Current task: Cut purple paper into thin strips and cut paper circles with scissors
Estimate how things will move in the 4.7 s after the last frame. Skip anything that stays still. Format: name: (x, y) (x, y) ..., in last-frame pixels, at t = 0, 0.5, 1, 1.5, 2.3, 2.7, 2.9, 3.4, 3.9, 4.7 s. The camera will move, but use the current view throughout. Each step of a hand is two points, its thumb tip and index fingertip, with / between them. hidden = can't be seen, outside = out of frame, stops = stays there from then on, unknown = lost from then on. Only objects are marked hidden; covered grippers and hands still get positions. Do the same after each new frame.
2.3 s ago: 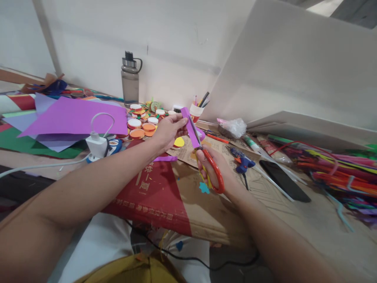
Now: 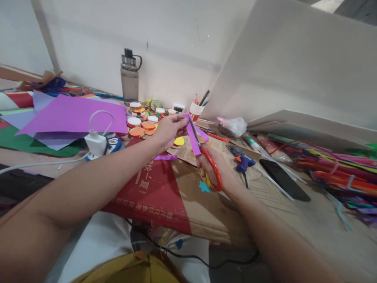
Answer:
red and yellow scissors: (206, 160) (206, 160) (207, 159) (209, 159) (220, 153) (210, 157) (209, 157) (210, 163) stops
purple paper strip: (192, 136) (193, 137) (194, 137) (194, 138) (175, 147) (156, 157) stops
purple paper strip: (201, 134) (202, 134) (203, 133) (204, 133) (186, 143) (186, 143) (186, 143) (186, 143) (186, 135) (184, 123)
left hand: (191, 119)/(190, 118) (192, 119)/(191, 119) (192, 118)/(192, 117) (194, 120)/(193, 118) (187, 133)/(186, 129) (171, 146)/(178, 141) (171, 156)/(178, 155) (188, 129)/(185, 133) (188, 124)/(186, 130) (185, 110)/(182, 116)
right hand: (193, 154)/(194, 154) (191, 155)/(192, 151) (190, 156)/(191, 152) (191, 154)/(193, 154) (204, 141)/(203, 148) (206, 153)/(209, 154) (207, 154)/(210, 153) (200, 147)/(200, 145) (192, 140)/(190, 144) (190, 138)/(189, 142)

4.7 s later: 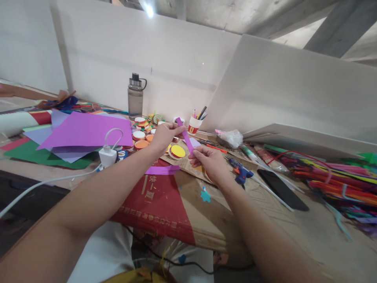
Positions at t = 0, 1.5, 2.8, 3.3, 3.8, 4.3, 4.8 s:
red and yellow scissors: (207, 172) (207, 172) (218, 161) (213, 166) stops
purple paper strip: (186, 138) (179, 129) (181, 123) (182, 125) stops
left hand: (187, 126)/(184, 131) (188, 133)/(184, 137) (186, 131)/(185, 133) (188, 132)/(189, 137) stops
right hand: (192, 150)/(191, 155) (196, 151)/(197, 158) (207, 157)/(206, 151) (200, 165)/(206, 167) (201, 164)/(206, 169) (201, 164)/(206, 168) (199, 164)/(204, 166)

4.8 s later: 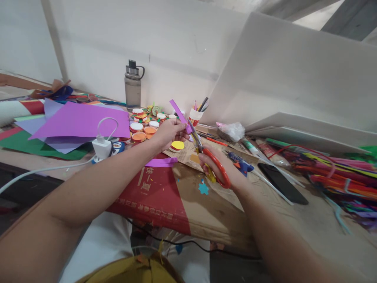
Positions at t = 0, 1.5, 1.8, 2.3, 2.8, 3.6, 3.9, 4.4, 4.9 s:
purple paper strip: (181, 116) (182, 116) (183, 117) (183, 117) (184, 118) (186, 123) (186, 123) (186, 125) (189, 129)

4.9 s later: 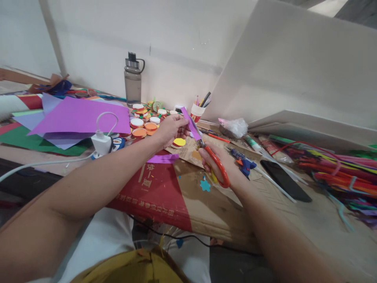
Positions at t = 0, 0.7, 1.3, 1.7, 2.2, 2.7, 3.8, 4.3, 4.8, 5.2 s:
purple paper strip: (191, 124) (191, 125) (192, 129) (193, 130) (192, 130) (196, 134) (197, 138) (199, 140) (171, 131) (170, 151)
left hand: (192, 120)/(187, 124) (192, 118)/(188, 123) (190, 121)/(185, 124) (191, 121)/(186, 125) (189, 118)/(185, 122) (192, 124)/(188, 126) (194, 122)/(188, 126) (195, 126)/(189, 129) (190, 120)/(185, 124) (180, 154)/(178, 155)

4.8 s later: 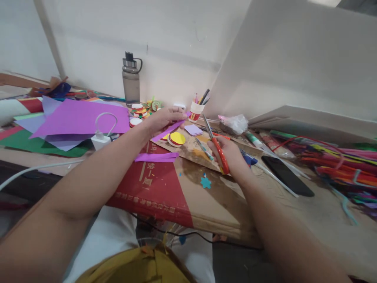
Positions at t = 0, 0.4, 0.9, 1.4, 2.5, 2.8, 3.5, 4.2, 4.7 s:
red and yellow scissors: (214, 154) (215, 152) (214, 152) (224, 153) stops
purple paper strip: (169, 129) (169, 149) (156, 154) (155, 159) stops
stack of paper circles with yellow top: (177, 139) (177, 139) (177, 139) (177, 139) (177, 139) (177, 139) (176, 136) (185, 131) (183, 133)
left hand: (188, 118)/(183, 122) (179, 152)/(178, 153) (169, 155)/(167, 155) (180, 135)/(173, 138) (182, 116)/(179, 122) (178, 114)/(176, 121) (176, 116)/(173, 122) (177, 117)/(175, 123) (180, 121)/(188, 131)

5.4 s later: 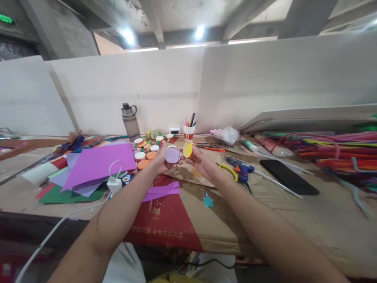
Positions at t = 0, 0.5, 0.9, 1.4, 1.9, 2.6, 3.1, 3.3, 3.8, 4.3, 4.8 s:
stack of paper circles with yellow top: (173, 155) (172, 155) (173, 154) (183, 158) (180, 155) (182, 153) (184, 153) (184, 153) (186, 154) (186, 152) (189, 150)
left hand: (165, 141)/(183, 150) (168, 143)/(178, 147) (166, 141)/(177, 148) (175, 145)/(189, 150) (185, 156)/(185, 147) (185, 156)/(184, 151) (181, 150)/(184, 151) (181, 151)/(183, 147) (184, 153)/(186, 148) stops
right hand: (191, 147)/(185, 149) (189, 152)/(188, 145) (185, 156)/(185, 146) (181, 165)/(180, 148) (182, 163)/(180, 144) (187, 154)/(187, 151) (189, 153)/(191, 154) (188, 153)/(189, 153) (188, 154)/(189, 154) (187, 154)/(188, 152) (192, 149)/(193, 144)

